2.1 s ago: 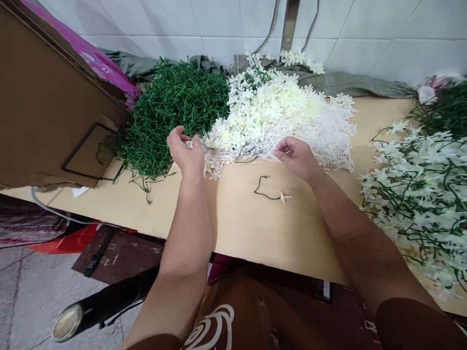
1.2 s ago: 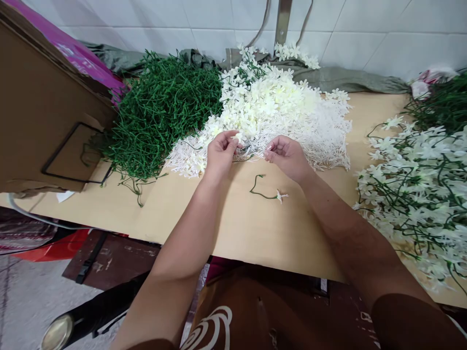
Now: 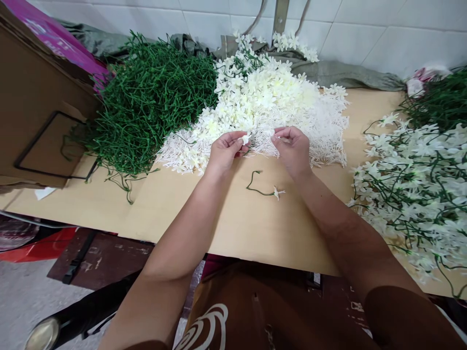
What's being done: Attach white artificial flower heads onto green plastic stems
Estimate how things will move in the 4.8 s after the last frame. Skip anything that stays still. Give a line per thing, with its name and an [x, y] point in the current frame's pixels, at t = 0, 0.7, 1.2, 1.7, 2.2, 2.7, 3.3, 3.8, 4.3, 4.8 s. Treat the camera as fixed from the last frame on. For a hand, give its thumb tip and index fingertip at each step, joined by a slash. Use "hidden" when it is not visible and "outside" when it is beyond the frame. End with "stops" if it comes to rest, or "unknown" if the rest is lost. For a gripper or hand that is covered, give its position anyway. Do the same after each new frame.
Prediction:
green plastic stem with white flower: [258, 191] [258, 191] [258, 191] [258, 191] [258, 191] [258, 191] [258, 185] [255, 170] [256, 171] [251, 173]
white flower head: [245, 139] [244, 142] [258, 143] [258, 144] [260, 146] [260, 147] [257, 157] [259, 150] [259, 150] [256, 152]
left hand: [247, 140]/[246, 135] [245, 140]/[242, 140] [255, 146]/[255, 148] [259, 147]/[259, 152] [263, 146]/[260, 157] [259, 152]/[258, 162] [254, 175]/[256, 176] [251, 154]/[249, 156] [259, 152]/[252, 155] [255, 152]/[252, 154]
right hand: [268, 134]/[274, 139] [265, 137]/[269, 140] [261, 142]/[263, 145] [262, 147]/[263, 150] [263, 146]/[265, 149] [263, 149]/[263, 150] [256, 156]/[263, 154] [258, 151]/[264, 150] [259, 150]/[265, 150] [252, 153]/[261, 152]

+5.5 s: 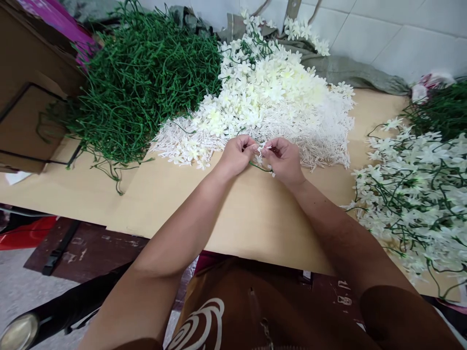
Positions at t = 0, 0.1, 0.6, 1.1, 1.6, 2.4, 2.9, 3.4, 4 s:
white flower head: [260, 150] [260, 149] [258, 150] [266, 145] [268, 147] [271, 145] [268, 147] [267, 148] [266, 151]
left hand: [255, 148]/[253, 152] [255, 148]/[254, 151] [256, 151]/[256, 152] [264, 146]/[258, 150] [265, 148]/[260, 152] [270, 145]/[261, 150] [269, 148]/[261, 152] [267, 151]/[260, 153] [264, 151]/[259, 154]
right hand: [257, 148]/[265, 151] [256, 148]/[265, 151] [252, 151]/[263, 151] [266, 145]/[269, 146] [267, 146]/[271, 148] [269, 144]/[273, 148] [265, 144]/[272, 149] [266, 147]/[270, 149] [264, 152]/[270, 151]

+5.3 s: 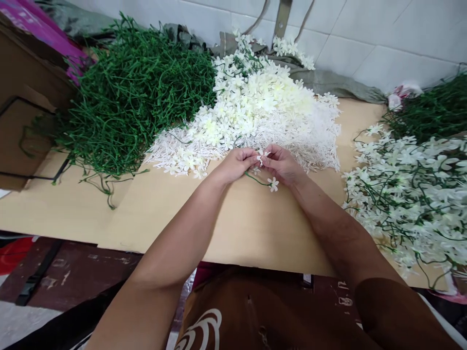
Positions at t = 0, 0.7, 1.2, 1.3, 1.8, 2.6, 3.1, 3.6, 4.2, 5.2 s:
green plastic stem with white flower: [258, 180] [260, 168] hidden hidden hidden hidden hidden hidden hidden hidden
white flower head: [261, 157] [257, 169] hidden hidden hidden hidden hidden hidden hidden hidden
bent green plastic stem: hidden hidden hidden hidden [237, 155] [237, 155] [231, 156] [235, 154] [231, 138] [238, 207]
white flower head: hidden hidden hidden hidden hidden hidden hidden hidden [223, 144] [223, 156]
left hand: [264, 160]/[257, 166] [267, 149]/[257, 163] [264, 150]/[259, 161] [261, 150]/[257, 160] [227, 129]/[233, 138] [143, 102]/[168, 120] [129, 105]/[154, 122] [219, 130]/[221, 141] [225, 123]/[225, 136] unknown
right hand: [260, 160]/[265, 158] [290, 141]/[302, 140] unknown

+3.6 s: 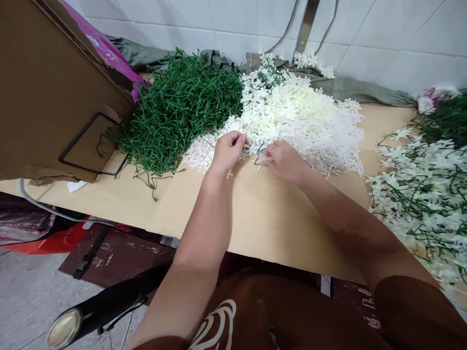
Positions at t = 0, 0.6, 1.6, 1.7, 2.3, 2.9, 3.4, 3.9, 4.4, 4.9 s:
bent green plastic stem: [259, 156] [258, 140] [259, 204] [259, 204] [259, 204] [259, 204] [259, 204] [259, 204] [259, 201] [264, 174]
white flower head: hidden [250, 146] [246, 157] [246, 158] [263, 147] [264, 148] [264, 147] [263, 146] [266, 150] [271, 151]
left hand: [245, 134]/[246, 144] [253, 127]/[251, 139] unknown
right hand: [265, 160]/[265, 157] [262, 152]/[252, 151] [261, 165]/[256, 166] [262, 163]/[257, 164] [260, 148]/[267, 151] [261, 146]/[267, 151] [263, 144]/[266, 150] [262, 147]/[267, 150] [259, 147]/[269, 148] [267, 151]/[271, 151]

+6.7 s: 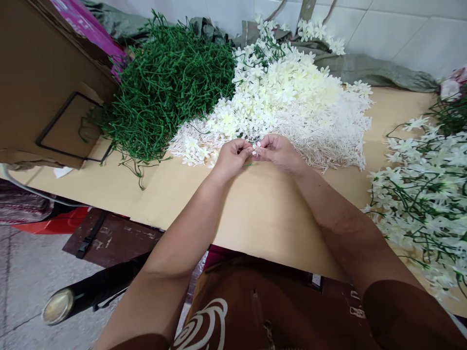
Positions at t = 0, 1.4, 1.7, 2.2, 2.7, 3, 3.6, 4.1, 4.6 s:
bent green plastic stem: [252, 159] [251, 162] [250, 164] [261, 183] stops
white flower head: [255, 149] [257, 151] [254, 152] [272, 162] [272, 162] [272, 162] [272, 162] [272, 162] hidden
white flower head: hidden hidden hidden hidden hidden [238, 134] [245, 127] [257, 133] [258, 139]
left hand: [254, 150]/[249, 155] [263, 145]/[251, 158] [262, 148]/[249, 160] [231, 125]/[233, 140] [233, 138]/[235, 126] [238, 132]/[240, 130] [247, 123]/[244, 124] [261, 132]/[256, 133] [262, 136]/[256, 133]
right hand: [251, 150]/[261, 149] [253, 154]/[260, 151] [247, 155]/[258, 152] [263, 160]/[263, 156] [259, 152]/[258, 155] [261, 135]/[266, 134] [261, 124]/[271, 129] [261, 134]/[262, 134] [261, 134]/[261, 140]

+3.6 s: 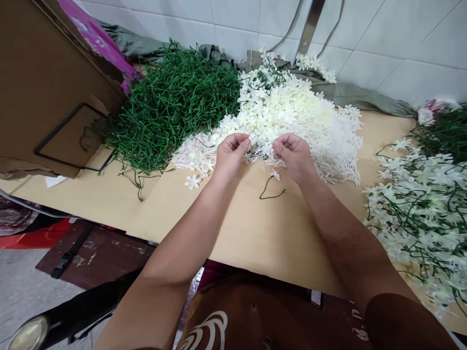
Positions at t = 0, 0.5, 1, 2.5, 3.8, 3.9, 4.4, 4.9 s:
bent green plastic stem: [265, 196] [265, 196] [265, 196] [259, 160] [259, 173] [257, 173] [257, 177] [262, 175]
white flower head: [275, 175] [275, 175] hidden [260, 174] [265, 175] [263, 176] [264, 178] [271, 175]
white flower head: [250, 143] [261, 149] [262, 154] [272, 148] [264, 160] [262, 160] [265, 162] [269, 157]
left hand: [252, 139]/[248, 140] [266, 149]/[260, 149] [266, 152]/[261, 149] [265, 154]/[261, 156] [264, 162]/[260, 165] [264, 163]/[259, 166] [263, 165]/[260, 167] [268, 156]/[264, 165]
right hand: [267, 142]/[275, 145] [265, 150]/[266, 150] [265, 150]/[265, 155] [266, 148]/[273, 147] [259, 163]/[268, 159] [257, 164]/[267, 161] [258, 168]/[267, 163] [267, 158]/[270, 156]

